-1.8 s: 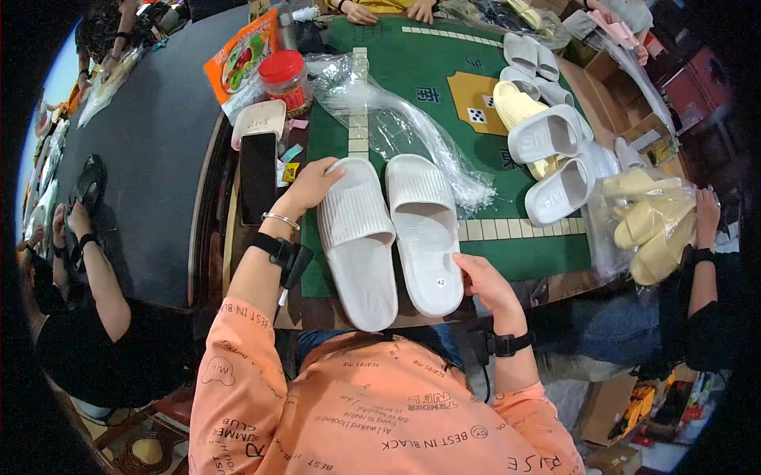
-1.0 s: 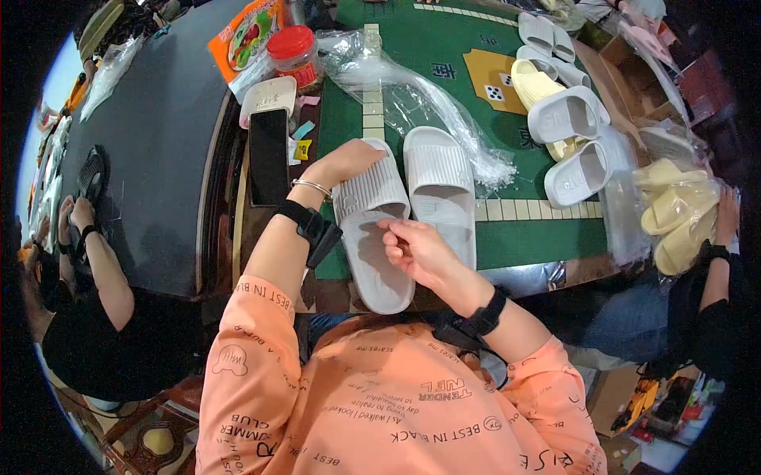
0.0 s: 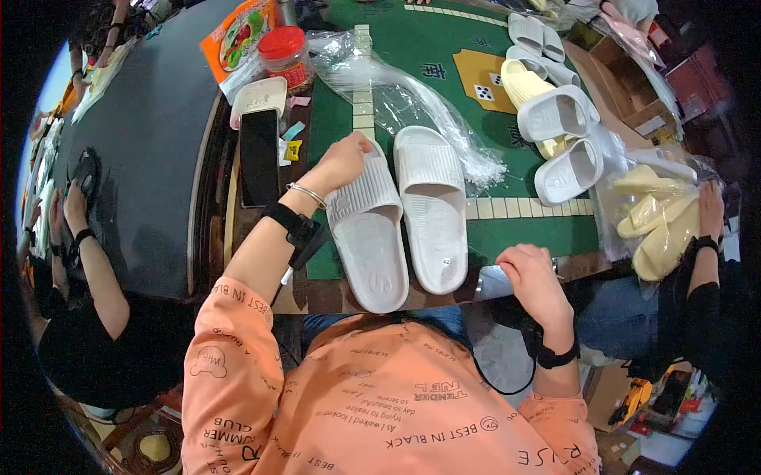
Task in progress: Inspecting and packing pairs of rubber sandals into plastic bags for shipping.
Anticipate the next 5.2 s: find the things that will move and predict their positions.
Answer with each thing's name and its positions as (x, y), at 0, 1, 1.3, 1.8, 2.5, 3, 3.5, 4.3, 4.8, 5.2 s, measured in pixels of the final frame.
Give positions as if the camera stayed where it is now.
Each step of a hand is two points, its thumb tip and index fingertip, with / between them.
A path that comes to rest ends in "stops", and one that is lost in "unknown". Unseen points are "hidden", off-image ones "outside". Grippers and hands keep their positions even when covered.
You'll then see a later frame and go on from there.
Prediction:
thin clear plastic tie: (370, 150) (428, 219) (417, 159) (402, 123) (386, 124) (392, 125) (384, 124) (387, 125) stops
left hand: (360, 151)/(368, 150) (398, 129)/(397, 133) (419, 143)/(408, 146) (398, 116)/(407, 116) (375, 117)/(386, 115) (389, 130)/(392, 132) (372, 123)/(378, 123) (378, 123)/(382, 121) (381, 124)/(385, 123) (383, 124)/(388, 122)
right hand: (500, 264)/(496, 263) (435, 258)/(435, 258) (433, 218)/(429, 206) (407, 125)/(407, 117) (389, 132)/(388, 132) (402, 125)/(402, 127) (393, 131)/(394, 134) stops

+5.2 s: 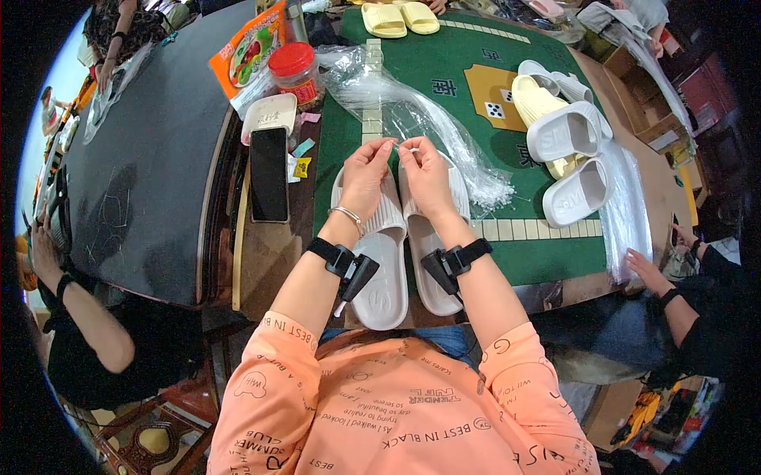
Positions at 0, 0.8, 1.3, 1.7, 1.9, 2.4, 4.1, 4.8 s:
right hand: (403, 149)/(404, 152) (404, 151)/(404, 154) (403, 151)/(403, 154) (403, 152)/(405, 155) (402, 153)/(404, 155) (404, 150)/(405, 152) (396, 150)/(395, 154) (406, 165)/(410, 157)

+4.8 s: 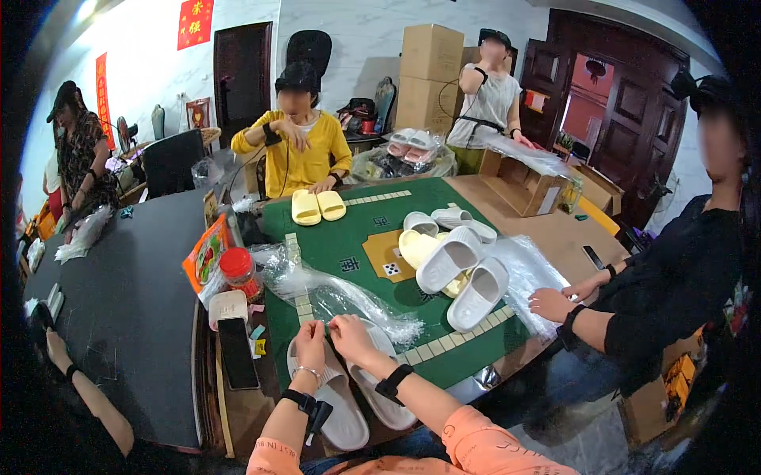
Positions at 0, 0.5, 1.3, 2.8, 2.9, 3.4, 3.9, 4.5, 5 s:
left hand: (318, 322)/(321, 325) (325, 337)/(325, 335) (326, 333)/(325, 336) (305, 330)/(305, 331) (310, 329)/(308, 332) (311, 326)/(310, 329) (312, 328)/(310, 328) (316, 332)/(314, 332) (316, 334)/(313, 334)
right hand: (331, 331)/(333, 324) (339, 342)/(337, 339) (342, 341)/(339, 334) (339, 343)/(336, 331) (341, 343)/(338, 329) (340, 342)/(336, 330) (340, 340)/(338, 333) (329, 333)/(330, 334) (331, 335)/(333, 332)

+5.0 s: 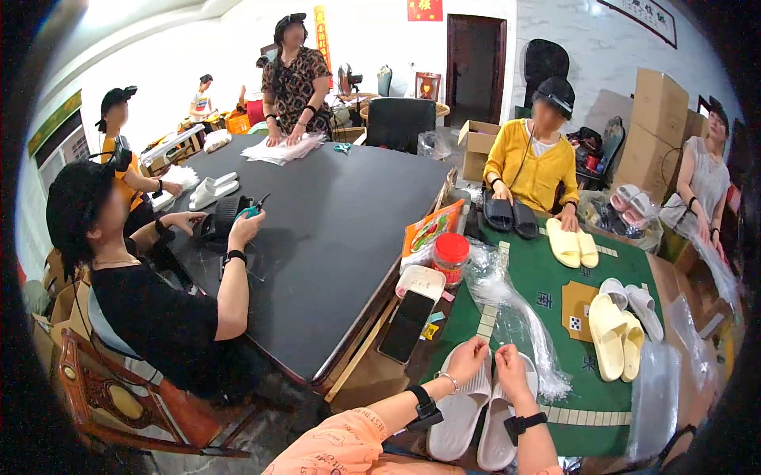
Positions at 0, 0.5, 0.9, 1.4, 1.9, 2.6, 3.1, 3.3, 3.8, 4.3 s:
light gray rubber sandal: (460, 404) (460, 404) (460, 404) (460, 404) (460, 404) (464, 399) (601, 380) (603, 392) (593, 393) (659, 377)
light gray rubber sandal: (503, 413) (503, 413) (503, 413) (503, 413) (503, 413) (517, 392) (608, 418) (605, 432) (596, 433) (659, 377)
black rubber sandal: (221, 220) (221, 220) (221, 220) (221, 220) (221, 220) (221, 220) (257, 229) (262, 225) (259, 221) (279, 162)
black rubber sandal: (239, 210) (239, 210) (239, 210) (239, 210) (239, 210) (239, 210) (280, 223) (287, 220) (285, 227) (281, 219)
left hand: (486, 348)/(483, 347) (488, 351)/(484, 350) (487, 351)/(483, 349) (487, 349)/(484, 346) (480, 345)/(480, 341) (349, 224)/(345, 216) (288, 226)/(269, 215) (301, 224)/(275, 214) (313, 232)/(287, 221) (376, 245)/(353, 214)
right hand: (498, 356)/(501, 355) (497, 357)/(500, 356) (496, 357)/(498, 355) (497, 356)/(500, 355) (507, 383)/(512, 377) (485, 423)/(496, 401) (609, 400)/(619, 387) (603, 415)/(615, 403) (589, 408)/(604, 383) (535, 398)/(548, 365)

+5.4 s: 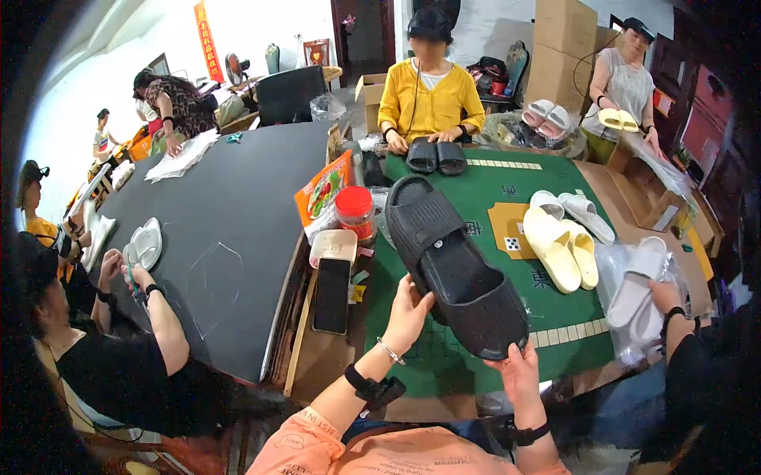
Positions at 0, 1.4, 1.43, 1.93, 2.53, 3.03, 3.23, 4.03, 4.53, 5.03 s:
black rubber sandal: (430, 237) (395, 321) (397, 322) (410, 331) stops
black rubber sandal: (473, 294) (440, 332) (440, 333) (452, 331) stops
thin clear plastic tie: hidden hidden hidden (513, 331) (500, 346) (484, 363) (466, 354) (418, 361) (401, 345) (421, 283)
left hand: (433, 295)/(415, 273) (420, 348)/(424, 326) (424, 343)/(426, 320) (438, 338)/(433, 311) (437, 347)/(437, 319) (471, 368)/(476, 365) (462, 353)/(463, 352) (398, 270)/(399, 270) (418, 280)/(407, 284) (414, 280)/(410, 278)
right hand: (513, 345)/(513, 326) (541, 331)/(544, 322) (540, 332)/(543, 325) (517, 335)/(519, 339) (623, 399)/(616, 407) (494, 350)/(494, 357) (483, 342)/(475, 353) (418, 361)/(413, 371) (398, 318)/(394, 323) (468, 383)/(463, 385)

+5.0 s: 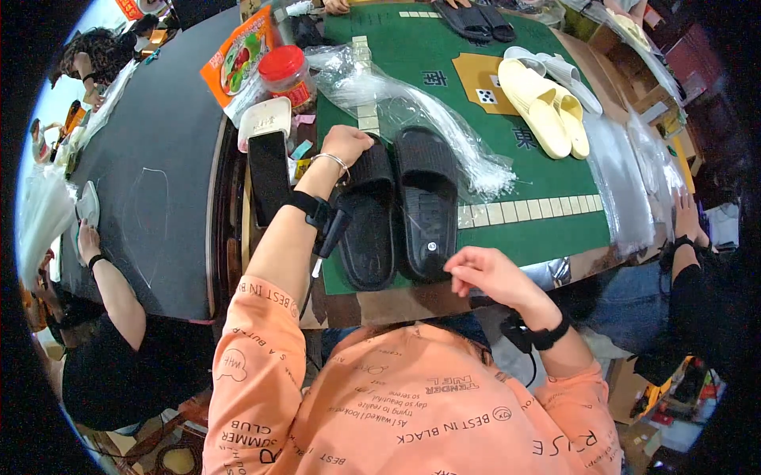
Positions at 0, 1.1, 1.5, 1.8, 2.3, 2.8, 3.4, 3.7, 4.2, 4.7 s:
thin clear plastic tie: (378, 148) (405, 166) (405, 147) (404, 143) (380, 125) (388, 136) (382, 134) hidden hidden hidden
stack of clear plastic bags: (44, 214) (44, 214) (44, 214) (44, 214) (44, 214) (44, 214) (44, 214) (61, 132) (113, 203) (143, 162)
left hand: (369, 145)/(364, 143) (379, 112)/(384, 108) (393, 133)/(396, 127) (397, 127)/(396, 127) (373, 112)/(381, 113) (389, 121)/(396, 123) (356, 136)/(358, 122) (206, 252)/(194, 241) (173, 192)/(159, 161) (335, 212)/(322, 170)
right hand: (453, 268)/(447, 270) (421, 213)/(420, 204) (412, 207)/(411, 192) (411, 203)/(413, 194) (381, 134)/(382, 127) (394, 140)/(398, 138) (397, 128)/(399, 127) (377, 18)/(379, 9) (174, 208)/(150, 162) (321, 318)/(234, 242)

